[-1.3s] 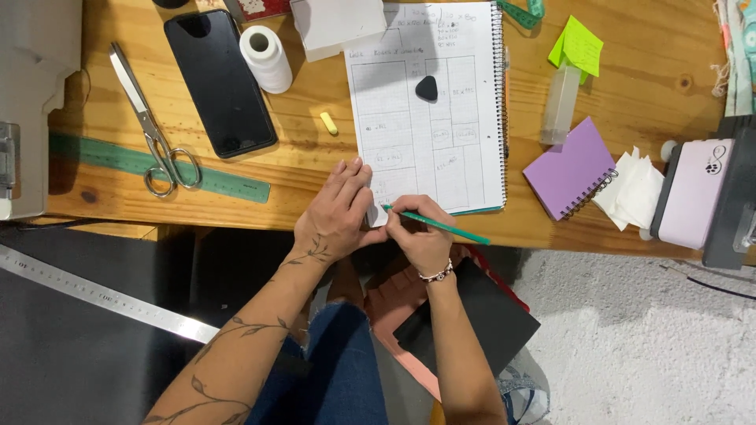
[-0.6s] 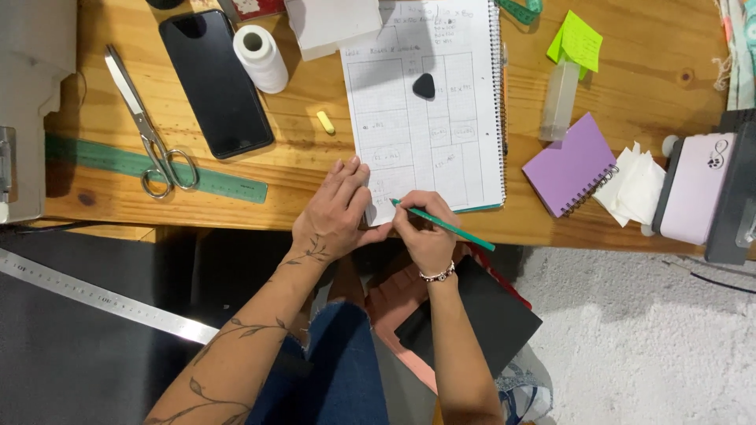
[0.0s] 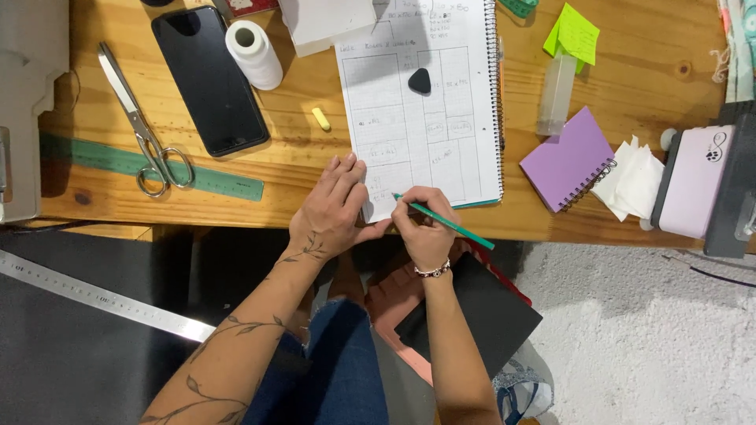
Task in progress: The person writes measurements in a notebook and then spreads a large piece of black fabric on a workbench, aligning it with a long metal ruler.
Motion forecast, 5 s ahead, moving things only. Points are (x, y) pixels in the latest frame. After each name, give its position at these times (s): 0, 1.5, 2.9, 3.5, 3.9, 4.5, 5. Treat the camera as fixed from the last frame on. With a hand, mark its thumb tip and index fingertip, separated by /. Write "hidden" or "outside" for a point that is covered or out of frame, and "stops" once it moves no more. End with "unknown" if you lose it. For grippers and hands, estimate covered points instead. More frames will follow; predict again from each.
green pencil: (443, 221) (431, 223) (450, 222) (448, 228) (474, 219) (462, 222) (438, 221)
right hand: (402, 199)/(406, 202) (380, 210)/(389, 209) (402, 203)/(408, 204) (406, 206)/(408, 208) (421, 199)/(432, 206) (411, 203)/(420, 208) (391, 206)/(398, 208)

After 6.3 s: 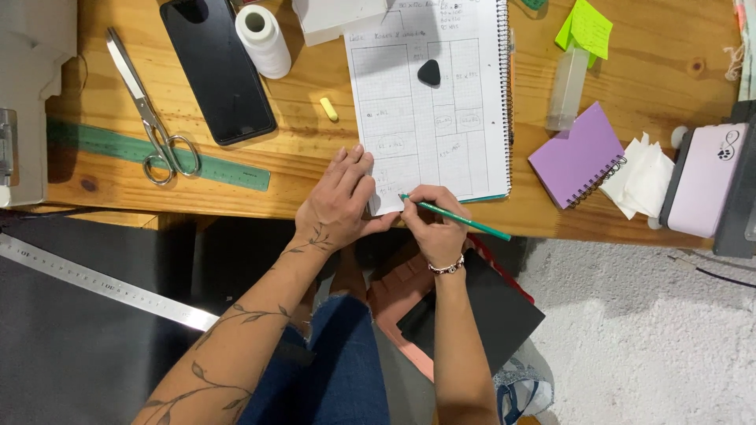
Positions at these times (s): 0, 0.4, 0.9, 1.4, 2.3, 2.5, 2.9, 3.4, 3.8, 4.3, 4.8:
green pencil: (455, 216) (456, 218) (446, 218) (437, 211) (474, 204) (481, 206) (451, 219) (454, 217) (464, 215) stops
right hand: (406, 197)/(410, 199) (409, 199)/(411, 203) (399, 195)/(406, 197) (394, 195)/(400, 196) (421, 188)/(431, 192) (428, 193)/(439, 200) (404, 202)/(409, 204) (407, 199)/(413, 200) (415, 195)/(424, 198) stops

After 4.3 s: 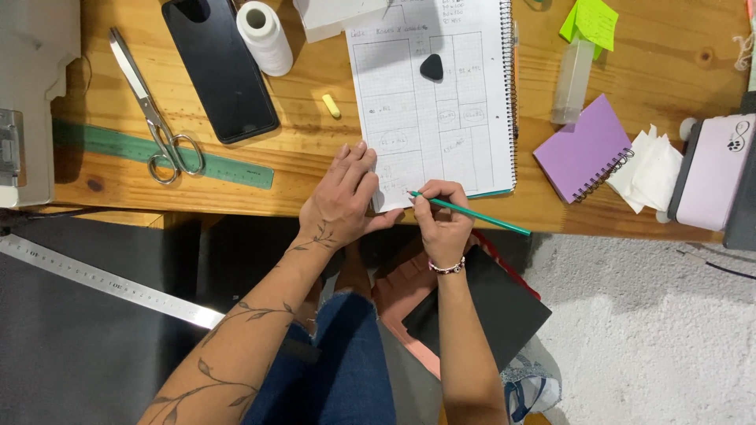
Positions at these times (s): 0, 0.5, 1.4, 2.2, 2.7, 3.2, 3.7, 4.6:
green pencil: (469, 213) (470, 213) (504, 221) (476, 209) (479, 215) (501, 198) (488, 212) (485, 191)
large spiral graph-paper notebook: (431, 92) (431, 92) (431, 92) (431, 92) (431, 92) (431, 92) (435, 125) (435, 114)
left hand: (407, 207)/(373, 180) (408, 206)/(374, 181) (413, 205)/(377, 185) (413, 200)/(380, 173) (408, 202)/(380, 179) (394, 204)/(375, 180) (409, 226)/(385, 203) (419, 231)/(395, 198)
right hand: (419, 191)/(428, 195) (420, 192)/(428, 196) (460, 183)/(455, 186) (467, 177)/(465, 150) (471, 181)/(469, 159) (482, 178)/(483, 162) (472, 189)/(468, 184) (477, 174)/(459, 166)

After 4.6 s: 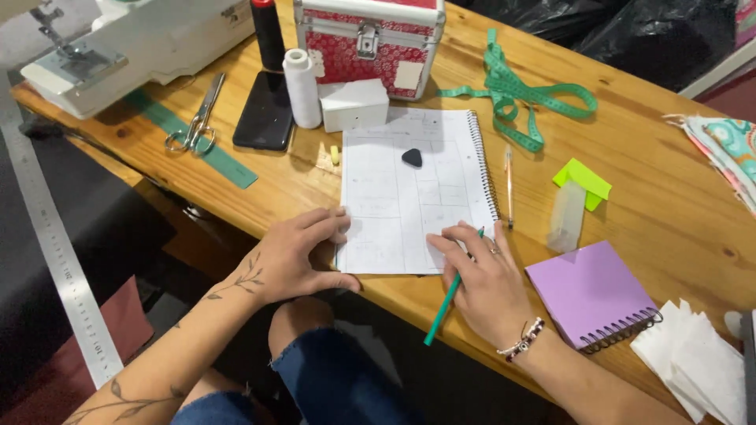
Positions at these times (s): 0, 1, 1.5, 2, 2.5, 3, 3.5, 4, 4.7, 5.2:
green pencil: (455, 286) (564, 302) (562, 273) (565, 275) (468, 201) (527, 331) (511, 327) (506, 333) stops
black triangular eraser: (412, 157) (412, 157) (412, 157) (412, 157) (442, 186) (468, 301) (464, 297) (459, 297) (462, 292) (455, 299)
large spiral graph-paper notebook: (416, 187) (453, 214) stops
left hand: (359, 290)/(345, 233) (426, 321)/(424, 293) (422, 316)/(424, 297) (424, 322)/(421, 303) (439, 333)/(421, 307) (476, 365)/(466, 308) (446, 360)/(471, 306) (438, 353)/(472, 305) stops
right hand: (448, 262)/(429, 241) (524, 272)/(500, 283) (496, 287)/(507, 282) (500, 284)/(496, 286) (449, 186)/(451, 166) (475, 308)/(462, 292) (473, 282)/(459, 289) (478, 278)/(457, 283) (477, 282)/(459, 282) (467, 285)/(453, 288)

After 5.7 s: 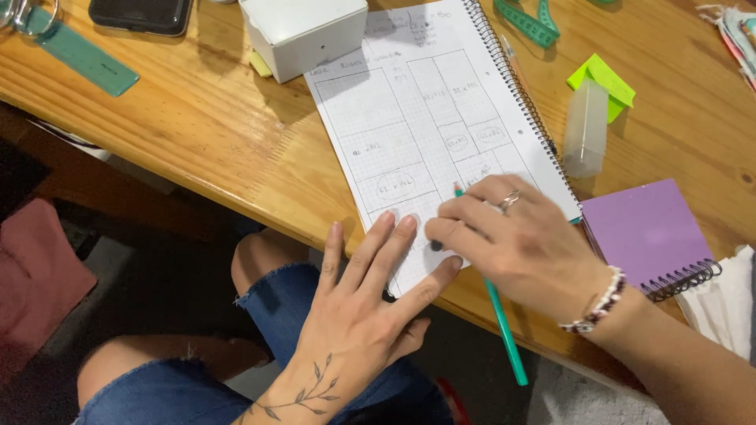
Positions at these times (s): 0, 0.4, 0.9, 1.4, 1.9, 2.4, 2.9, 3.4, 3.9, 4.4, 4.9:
green pencil: (490, 286) (530, 250) (591, 329) (647, 331) (598, 150) (555, 232) (566, 246) (545, 249) (541, 238) (579, 201) (583, 216)
black triangular eraser: (437, 244) (463, 200) (451, 273) (492, 350) (475, 169) stops
left hand: (413, 312)/(454, 258) (443, 327)/(455, 258) (469, 312)/(441, 292) (496, 419)/(492, 423) (406, 296)/(416, 286) (410, 288)/(416, 287) (409, 289)/(417, 290) (409, 290)/(416, 291) (407, 289)/(415, 291) (411, 292)/(417, 293) (405, 294)/(416, 297)
right hand: (453, 224)/(433, 229) (460, 211)/(455, 207) (459, 282)/(452, 266) (498, 331)/(488, 325) (533, 193)/(527, 190) (444, 259)/(449, 253) (445, 257)/(450, 258) (436, 256)/(442, 252) (437, 251)/(444, 249) (480, 235)/(495, 236) (477, 243)/(493, 247)

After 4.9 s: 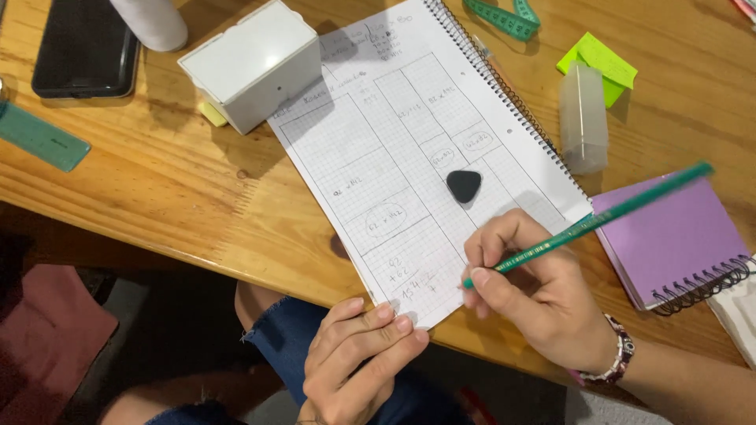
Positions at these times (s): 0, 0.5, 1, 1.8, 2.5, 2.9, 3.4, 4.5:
green pencil: (586, 227) (584, 244) (570, 250) (572, 248) (580, 238) (578, 217) (578, 222) (593, 219)
left hand: (407, 336)/(420, 337) (408, 336)/(421, 337) (407, 337)/(421, 337) (413, 336)/(421, 338) (410, 337)/(421, 337) (410, 338)/(421, 338) (409, 338)/(420, 338) (289, 272)/(274, 257)
right hand: (476, 271)/(494, 272) (469, 280)/(482, 279) (459, 285)/(474, 281) (456, 283)/(465, 279) (465, 277)/(471, 280) (475, 280)/(494, 277) (473, 280)/(490, 280) (497, 259)/(505, 250)

